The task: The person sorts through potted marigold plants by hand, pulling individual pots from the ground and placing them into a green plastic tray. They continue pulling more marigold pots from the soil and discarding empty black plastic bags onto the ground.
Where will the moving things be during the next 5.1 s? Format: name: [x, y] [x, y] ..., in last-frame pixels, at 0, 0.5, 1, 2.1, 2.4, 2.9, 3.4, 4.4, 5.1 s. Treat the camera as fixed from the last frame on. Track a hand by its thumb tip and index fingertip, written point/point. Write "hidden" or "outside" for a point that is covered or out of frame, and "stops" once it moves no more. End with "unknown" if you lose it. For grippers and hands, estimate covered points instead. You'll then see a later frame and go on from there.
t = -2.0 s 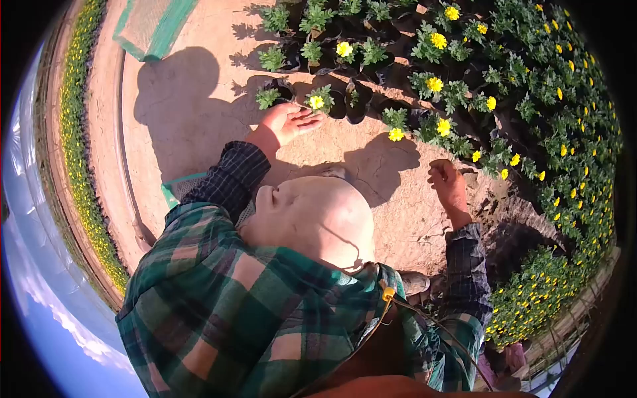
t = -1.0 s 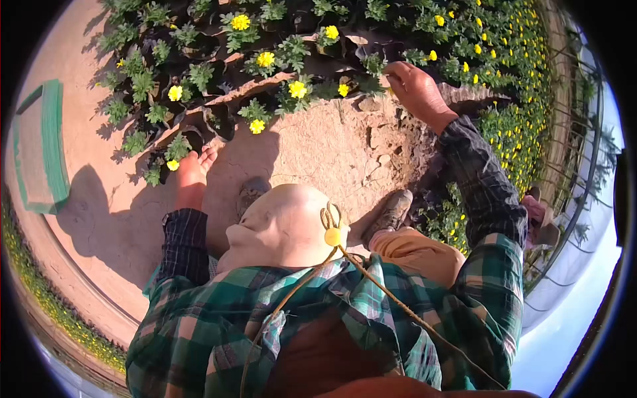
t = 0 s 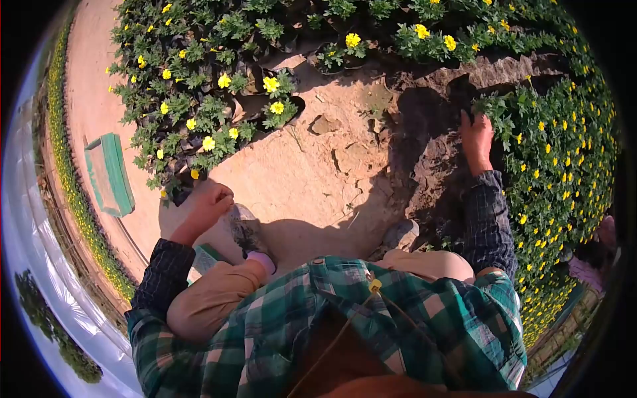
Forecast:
bagged marigold with yellow flower: [480, 105] [350, 90] stops
bunch of bagged marigolds with small blooms: hidden [528, 108] [517, 100] [510, 89] [485, 83] [489, 87] stops
bunch of leafy bagged marigolds: hidden hidden hidden hidden hidden [550, 107] [543, 88] [516, 74] [516, 74]
bunch of bagged marigolds with yellow flower: hidden hidden hidden hidden hidden hidden hidden [559, 74] [537, 80]
left hand: [230, 199]/[230, 198] [276, 190]/[275, 186] [314, 190]/[313, 185] [371, 179]/[370, 175] [443, 152]/[443, 145] [442, 132]/[445, 107] [439, 126]/[441, 111] [439, 127]/[445, 102] [438, 128]/[444, 102]
right hand: [463, 113]/[469, 112] [410, 109]/[409, 99] [493, 109]/[498, 109] [492, 101]/[494, 96] [507, 106]/[509, 101] [534, 115]/[537, 116] [532, 95]/[534, 89] [542, 91]/[542, 87] [545, 100]/[545, 96]

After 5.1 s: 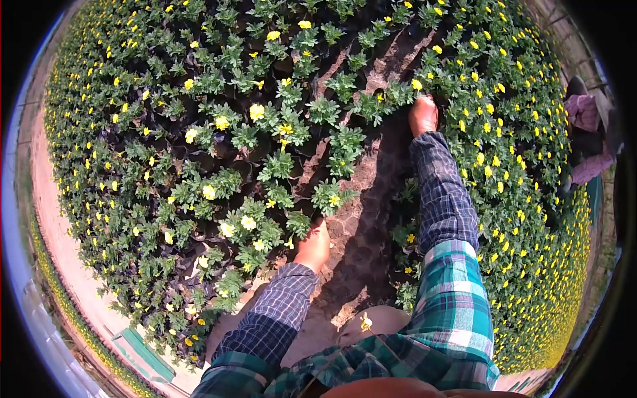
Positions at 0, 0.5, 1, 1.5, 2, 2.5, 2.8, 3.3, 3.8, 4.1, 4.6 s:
marigold in black bag: hidden hidden [436, 59] [440, 62] [437, 62] [427, 62] [427, 77] [424, 74] [423, 77] hidden hidden
small leafy marigolds in black bags: hidden hidden hidden hidden hidden hidden hidden hidden hidden [421, 107] [408, 160]
right hand: [418, 103]/[418, 96] [394, 72]/[390, 68] [416, 63]/[421, 67] [430, 68]/[432, 69] [433, 70]/[436, 73] [442, 57]/[443, 56] [423, 93]/[429, 92] [417, 97]/[420, 95] [417, 145]/[413, 140] [415, 128]/[410, 120] [405, 193]/[409, 186]

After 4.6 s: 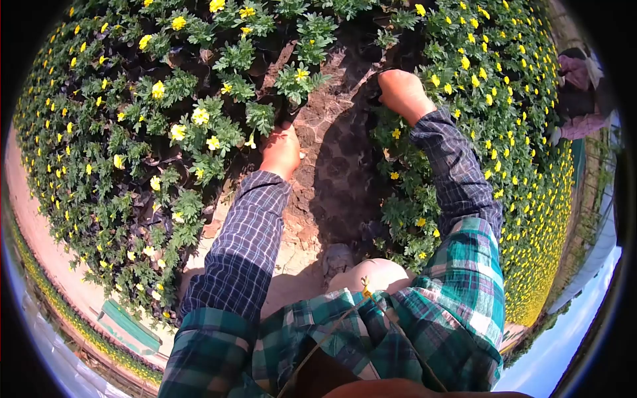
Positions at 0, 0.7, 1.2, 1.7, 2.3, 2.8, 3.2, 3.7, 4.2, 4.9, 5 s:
small leafy marigolds in black bags: [386, 66] [362, 74] [349, 65] hidden hidden hidden hidden hidden hidden hidden hidden
bagged marigolds with small yellow bloom: hidden hidden [416, 33] [330, 112] [286, 141] hidden hidden hidden hidden hidden hidden
bagged marigold with yellow flower: hidden hidden hidden hidden [390, 134] [302, 190] [223, 207] hidden hidden hidden hidden
left hand: [298, 153]/[285, 130] [299, 154]/[287, 131] [301, 154]/[286, 133] [292, 152]/[286, 140] [255, 229]/[239, 207] [242, 244]/[231, 232] [216, 272]/[198, 270] [216, 268]/[204, 273] [208, 261]/[193, 262] [212, 262]/[200, 262] [213, 264]/[201, 263]
right hand: [385, 95]/[388, 88] [392, 42]/[396, 40] [414, 38]/[419, 37] [345, 141]/[342, 134] [358, 155]/[373, 146] [315, 207]/[314, 201] [253, 218]/[242, 211] [336, 342]/[339, 335] [357, 333]/[358, 329] [362, 278]/[363, 266] [364, 271]/[364, 265]

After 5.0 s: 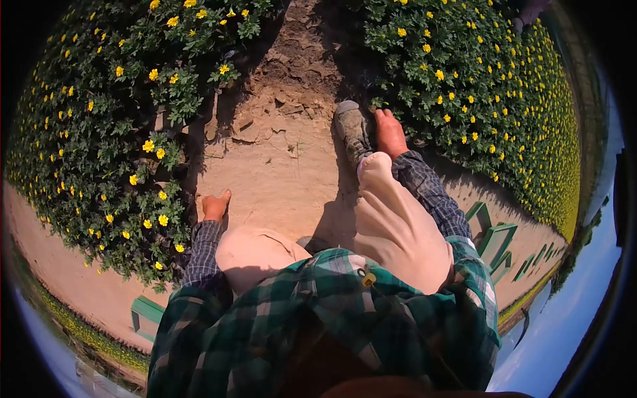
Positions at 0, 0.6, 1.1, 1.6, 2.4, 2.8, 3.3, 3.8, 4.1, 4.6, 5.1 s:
small seedling in black bag: [378, 102] [283, 98] [233, 125] [229, 128] hidden hidden hidden hidden hidden hidden hidden
leafy seedlings in black bags: hidden hidden hidden [375, 87] [214, 174] [205, 170] stops
small seedlings in black bags: hidden hidden hidden hidden hidden [398, 142] [405, 132] [346, 145] [227, 241] [205, 223] [203, 221]
bunch of bagged marigolds with yellow flowers: hidden hidden hidden hidden hidden hidden hidden hidden hidden [373, 65] [379, 53]
left hand: [228, 193]/[216, 201] [230, 190]/[210, 201] [233, 190]/[218, 197] [230, 190]/[219, 198] [225, 206]/[219, 210] [255, 199]/[254, 200] [276, 185]/[275, 184] [259, 206]/[260, 207] [210, 238]/[216, 235] [198, 238]/[198, 231] [202, 242]/[205, 232]
right hand: [380, 123]/[378, 116] [280, 120]/[280, 112] [242, 134]/[234, 129] [377, 103]/[382, 87] [227, 186]/[227, 182] [310, 147]/[307, 142] [408, 136]/[421, 131] [355, 143]/[360, 136] [232, 218]/[227, 215] [298, 136]/[294, 131] [387, 61]/[381, 47]

